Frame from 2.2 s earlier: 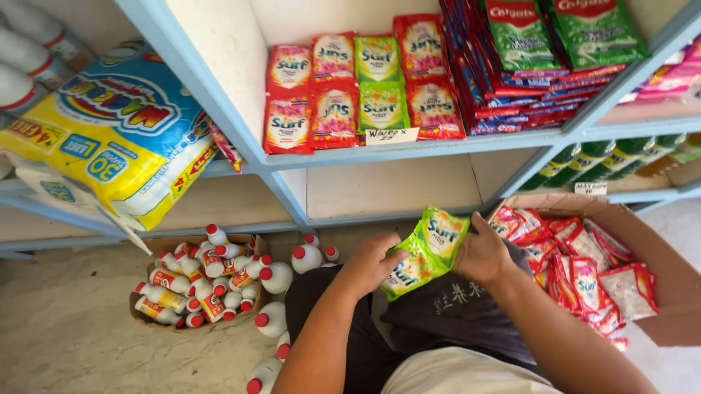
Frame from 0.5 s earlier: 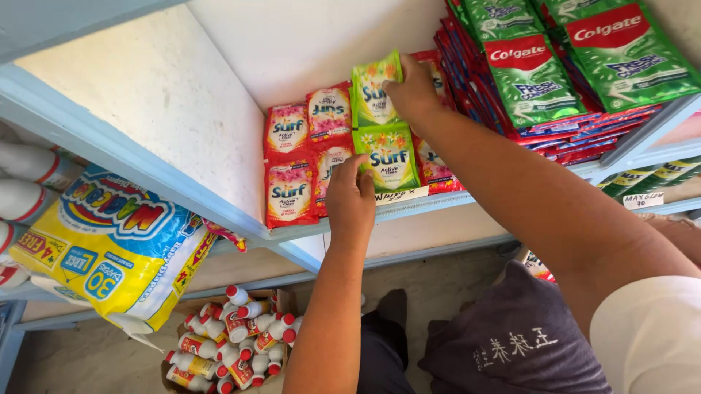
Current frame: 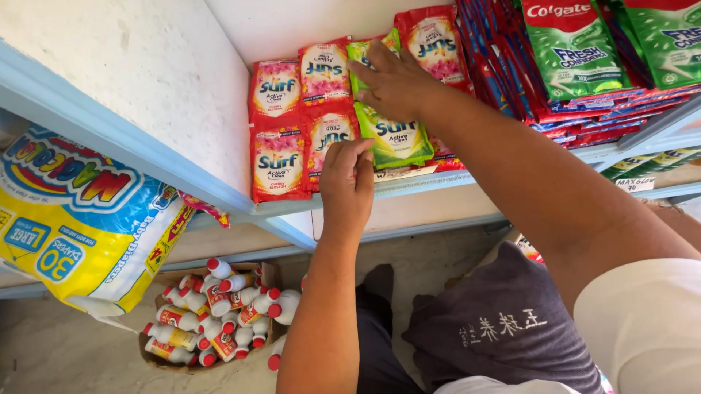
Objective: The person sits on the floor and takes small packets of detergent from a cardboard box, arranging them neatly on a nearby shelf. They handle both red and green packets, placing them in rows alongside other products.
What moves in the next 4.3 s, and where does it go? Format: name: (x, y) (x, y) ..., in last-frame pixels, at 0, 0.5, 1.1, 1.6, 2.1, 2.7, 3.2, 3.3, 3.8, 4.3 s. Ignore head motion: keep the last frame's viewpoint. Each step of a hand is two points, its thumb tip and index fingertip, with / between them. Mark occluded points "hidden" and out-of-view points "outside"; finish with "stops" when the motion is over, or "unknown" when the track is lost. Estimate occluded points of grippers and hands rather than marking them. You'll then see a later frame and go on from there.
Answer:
green Surf sachet strip: (388, 109) (402, 108) stops
red Surf sachet strip: hidden hidden outside outside outside outside outside outside outside (674, 302)
left hand: (366, 157)/(369, 144) (336, 225)/(338, 218) (400, 275)/(401, 261) (415, 269)/(413, 254) (406, 270)/(405, 254) (391, 266)/(389, 253) (381, 263)/(383, 250) (382, 264)/(383, 250) (397, 263)/(397, 248) (398, 266)/(399, 251)
right hand: (359, 99)/(351, 61) (434, 172)/(425, 133) outside/(674, 392) (616, 382)/(621, 373) (605, 375)/(609, 363) (662, 337)/(666, 339) (700, 331)/(699, 333) (699, 328)/outside outside (593, 343)/(586, 328)

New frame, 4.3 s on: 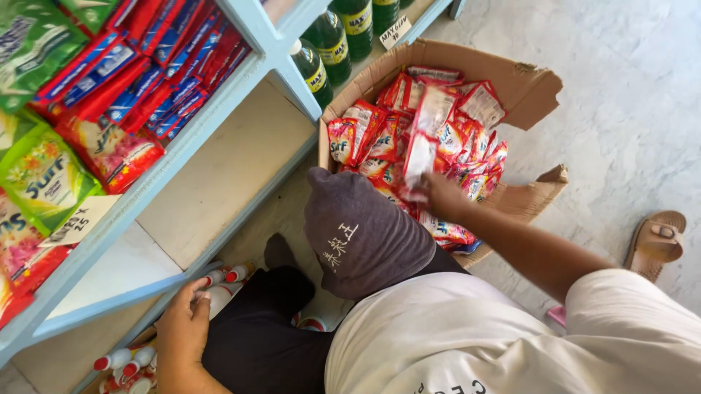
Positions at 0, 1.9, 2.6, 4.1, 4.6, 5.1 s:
red Surf sachet strip: (425, 137) (252, 217) (169, 348) (158, 366) (164, 356) (174, 360)
left hand: (207, 295)/(204, 280) (170, 323)/(161, 313) (205, 330)/(179, 308) (192, 332)/(156, 317) (187, 331)/(171, 317) (186, 330)/(172, 315)
right hand: (424, 201)/(415, 192) (299, 131)/(274, 129) (201, 268)/(195, 274) (221, 306)/(195, 290) (229, 286)/(223, 286) (227, 269)/(228, 274)

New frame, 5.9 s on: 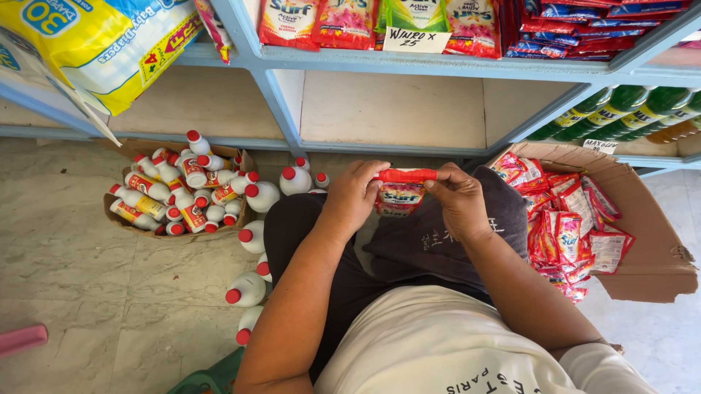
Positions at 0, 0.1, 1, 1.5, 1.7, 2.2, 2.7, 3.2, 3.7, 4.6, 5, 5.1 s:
red Surf sachet strip: (402, 188) (400, 192) (423, 191) (428, 195) (426, 192) (433, 198) (468, 169) outside outside outside stops
left hand: (376, 183)/(385, 163) (376, 183)/(385, 165) (404, 183)/(409, 177) (390, 164)/(392, 151) (383, 193)/(382, 175) (412, 226)/(414, 209) (432, 223)/(433, 198) (455, 77)/(449, 29) (455, 74)/(469, 39) (394, 45)/(398, 24) (385, 48)/(389, 27) (386, 50)/(390, 32)
right hand: (427, 184)/(430, 181) (426, 184)/(430, 182) (441, 183)/(455, 159) (438, 185)/(429, 174) (443, 171)/(425, 169) (451, 175)/(435, 165) (487, 153)/(489, 121) outside outside outside outside outside

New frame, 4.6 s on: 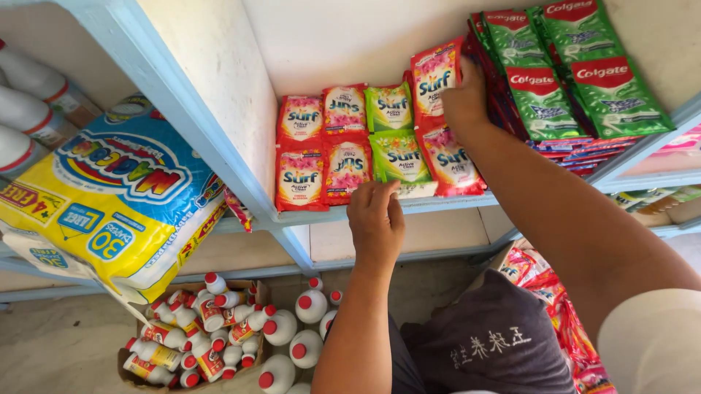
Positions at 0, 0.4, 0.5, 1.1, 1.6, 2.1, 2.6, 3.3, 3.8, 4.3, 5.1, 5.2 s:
red Surf sachet strip: (444, 123) (444, 123) (441, 122) (437, 127) (439, 128) (448, 133) (458, 146) stops
left hand: (393, 193)/(395, 180) (385, 198)/(388, 184) (387, 199)/(389, 188) (395, 206)/(399, 194) (400, 206)/(403, 195) (395, 209)/(399, 200) (388, 199)/(388, 184) (380, 199)/(377, 180) (391, 237)/(396, 224) (401, 264)/(404, 254) (425, 291)/(428, 275) (425, 291)/(428, 275)
right hand: (442, 94)/(449, 64) (414, 116)/(430, 82) (409, 112)/(430, 80) (413, 104)/(422, 89) (414, 99)/(425, 77) (440, 196)/(449, 160) (439, 202)/(440, 184) (440, 246)/(428, 219) unknown

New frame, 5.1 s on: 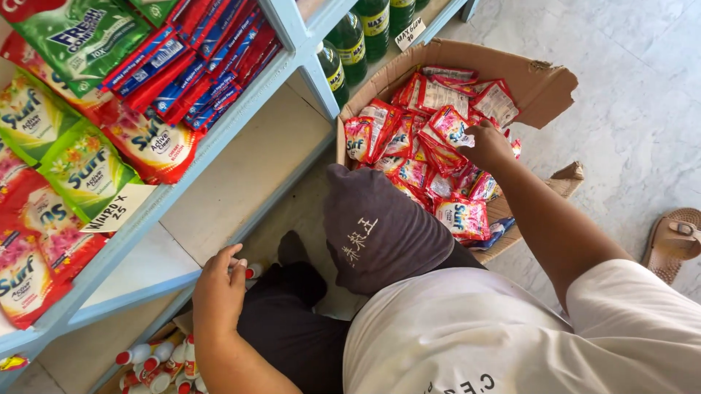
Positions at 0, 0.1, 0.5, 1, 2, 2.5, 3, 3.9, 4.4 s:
red Surf sachet strip: (461, 218) (461, 218) (461, 218) (450, 214) (334, 97) (242, 232) (255, 197) (270, 242) (279, 252)
left hand: (243, 263)/(238, 246) (245, 262)/(240, 245) (246, 261)/(242, 244) (247, 264)/(243, 246) (239, 275)/(227, 256) (266, 292)/(257, 266) (248, 269)/(235, 254) (230, 267)/(228, 263) (235, 268)/(234, 259)
right hand: (459, 151)/(467, 132) (459, 148)/(467, 133) (474, 181)/(472, 178) (454, 234)/(444, 194) (308, 116)/(307, 86) (194, 257)/(149, 232) (237, 227)/(220, 198) (252, 244)/(238, 244) (264, 249)/(242, 235)

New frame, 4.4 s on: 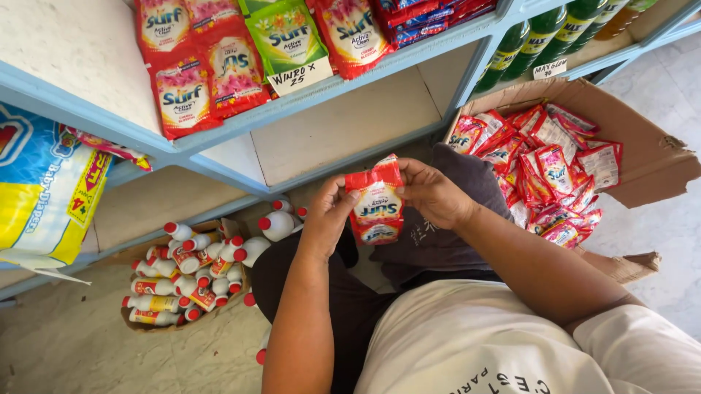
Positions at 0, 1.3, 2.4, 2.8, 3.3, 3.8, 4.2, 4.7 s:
red Surf sachet strip: (376, 202) (382, 186) (385, 197) (388, 199) (395, 201) (380, 207) (372, 182) (373, 199)
left hand: (357, 192)/(359, 184) (362, 198)/(353, 175) (358, 203)/(363, 188) (362, 203)/(364, 196) (368, 199)/(370, 192) (329, 196)/(326, 183) (365, 224)/(354, 204) (383, 247)/(379, 212)
right hand: (396, 188)/(382, 168) (406, 178)/(402, 146) (405, 185)/(404, 150) (410, 185)/(411, 150) (391, 230)/(379, 186) (379, 210)/(367, 198) (380, 179)/(367, 173) (375, 179)/(355, 176)

